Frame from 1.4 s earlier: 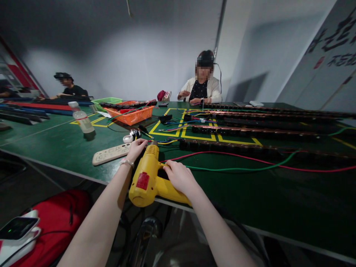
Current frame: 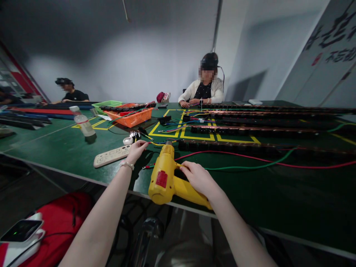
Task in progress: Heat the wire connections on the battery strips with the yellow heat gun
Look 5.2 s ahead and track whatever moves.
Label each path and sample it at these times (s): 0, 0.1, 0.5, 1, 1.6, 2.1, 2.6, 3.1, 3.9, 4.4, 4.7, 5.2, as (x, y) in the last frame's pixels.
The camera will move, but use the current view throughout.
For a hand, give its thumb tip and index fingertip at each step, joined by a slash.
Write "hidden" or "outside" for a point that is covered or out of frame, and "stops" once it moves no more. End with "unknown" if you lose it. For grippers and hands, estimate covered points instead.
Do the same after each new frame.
yellow heat gun: (167, 177) (172, 176) (175, 174) (166, 179) (146, 179) (143, 177) (151, 180) (170, 177) (180, 174) (176, 175) (157, 175) (156, 172)
thin colored battery strip wires: (157, 144) (158, 144) (159, 144) (158, 143) (159, 144) (159, 144) (160, 144) (158, 144) (163, 146) (164, 147) (168, 144) (166, 144)
left hand: (149, 143)/(148, 145) (149, 143)/(148, 145) (149, 143)/(148, 144) (149, 142)/(148, 144) (148, 142)/(148, 145) (147, 140)/(146, 145) (148, 142)/(147, 145) (149, 142)/(147, 147) (153, 147)/(151, 150) (157, 147)/(155, 144) (158, 145)/(156, 146) (155, 141)/(154, 143)
right hand: (182, 166)/(181, 172) (186, 166)/(184, 170) (189, 165)/(188, 170) (181, 169)/(180, 174) (161, 167)/(161, 171) (159, 166)/(158, 168) (166, 168)/(165, 173) (183, 167)/(181, 172) (188, 187)/(193, 177) (180, 197)/(192, 181) (158, 197)/(174, 182) (165, 189)/(174, 176)

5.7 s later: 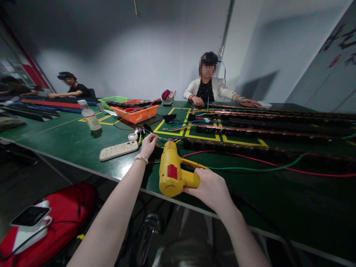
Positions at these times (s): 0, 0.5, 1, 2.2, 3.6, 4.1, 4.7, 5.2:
yellow heat gun: (173, 170) (182, 170) (175, 171) (156, 169) (180, 173) (174, 171) (156, 169) (151, 168)
thin colored battery strip wires: (163, 142) (166, 143) (166, 143) (171, 142) (166, 142) (166, 143) (173, 142) (171, 142)
left hand: (158, 137)/(158, 138) (158, 137)/(159, 138) (157, 137)/(159, 138) (157, 138)/(156, 135) (157, 139)/(158, 139) (157, 139)/(158, 139) (157, 136)/(158, 137) (153, 134)/(152, 132)
right hand: (183, 186)/(195, 181) (191, 188)/(204, 186) (182, 191)/(196, 190) (163, 188)/(176, 181) (194, 191)/(201, 183) (185, 190)/(195, 183) (166, 188)/(176, 178) (160, 188)/(171, 179)

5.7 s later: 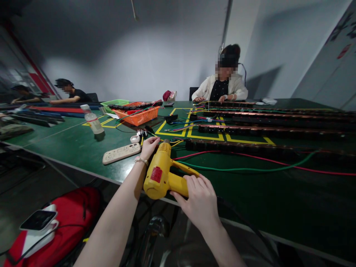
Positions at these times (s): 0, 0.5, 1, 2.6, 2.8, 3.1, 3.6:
yellow heat gun: (161, 172) (175, 173) (179, 173) (154, 169) (155, 170) (163, 170) (177, 172)
thin colored battery strip wires: (175, 142) (166, 144) (168, 145) (172, 143) (172, 143) (174, 143) (166, 145)
left hand: (160, 137)/(160, 138) (161, 139)/(161, 139) (162, 139)/(160, 140) (154, 135)/(154, 134) (154, 135)/(154, 134) (156, 134)/(159, 138) (160, 138)/(161, 140)
right hand: (172, 190)/(183, 180) (187, 192)/(197, 182) (192, 193)/(202, 183) (163, 190)/(175, 180) (167, 189)/(176, 178) (177, 189)/(184, 177) (192, 190)/(200, 179)

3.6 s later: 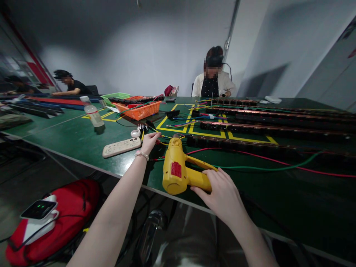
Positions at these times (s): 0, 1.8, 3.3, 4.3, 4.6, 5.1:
yellow heat gun: (178, 168) (155, 165) (176, 170) (155, 166) (161, 167) (176, 170)
thin colored battery strip wires: (167, 140) (174, 138) (168, 140) (173, 139) (175, 139) (167, 140)
left hand: (162, 133)/(162, 136) (154, 129)/(156, 129) (162, 135)/(163, 135) (158, 129)/(160, 134) stops
right hand: (192, 186)/(201, 175) (165, 185)/(175, 178) (188, 191)/(199, 182) (165, 185)/(177, 175) (173, 187)/(185, 177) (189, 190)/(200, 179)

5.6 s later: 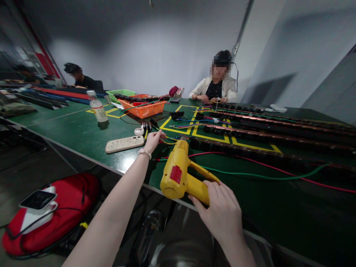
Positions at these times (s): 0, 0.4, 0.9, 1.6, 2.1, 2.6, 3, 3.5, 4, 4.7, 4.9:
yellow heat gun: (179, 171) (165, 169) (160, 168) (176, 171) (178, 172) (178, 172) (165, 166) (163, 165) (178, 168) (172, 165) (168, 165)
thin colored battery strip wires: (171, 141) (179, 140) (178, 140) (169, 142) (170, 141) (172, 140) (179, 141) (178, 141) (169, 140) (181, 139) (181, 141)
left hand: (163, 129)/(166, 136) (164, 128)/(166, 136) (163, 128)/(165, 132) (167, 134)/(163, 141) (167, 141)/(168, 136) (169, 138)/(169, 133) (168, 136)/(168, 132) (165, 132)/(165, 131) (166, 135)/(166, 135) stops
right hand: (191, 193)/(203, 184) (175, 189)/(187, 180) (170, 187)/(182, 178) (187, 193)/(199, 183) (191, 194)/(200, 183) (192, 193)/(202, 183) (177, 186)/(186, 174) (176, 184)/(184, 172) (191, 190)/(200, 176) (181, 184)/(185, 176) (175, 182)/(177, 172)

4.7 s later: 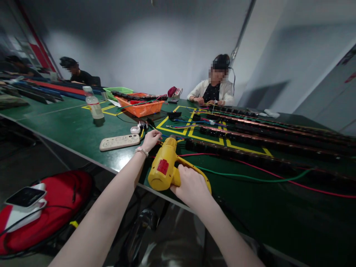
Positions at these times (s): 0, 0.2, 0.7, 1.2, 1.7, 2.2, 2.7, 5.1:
yellow heat gun: (166, 165) (162, 164) (157, 163) (172, 167) (180, 168) (164, 164) (163, 165) (162, 162)
thin colored battery strip wires: (176, 139) (176, 141) (173, 140) (172, 138) (166, 140) (175, 141) stops
left hand: (163, 135)/(162, 135) (163, 134)/(162, 136) (158, 128)/(157, 126) (163, 136)/(162, 135) (162, 134)/(162, 134) (161, 131)/(161, 134) (163, 138)/(162, 136) (165, 136)/(162, 135)
right hand: (174, 183)/(178, 176) (169, 181)/(171, 172) (165, 179)/(167, 168) (182, 182)/(183, 173) (189, 184)/(191, 176) (174, 180)/(176, 170) (171, 180)/(174, 168) (169, 177)/(173, 167)

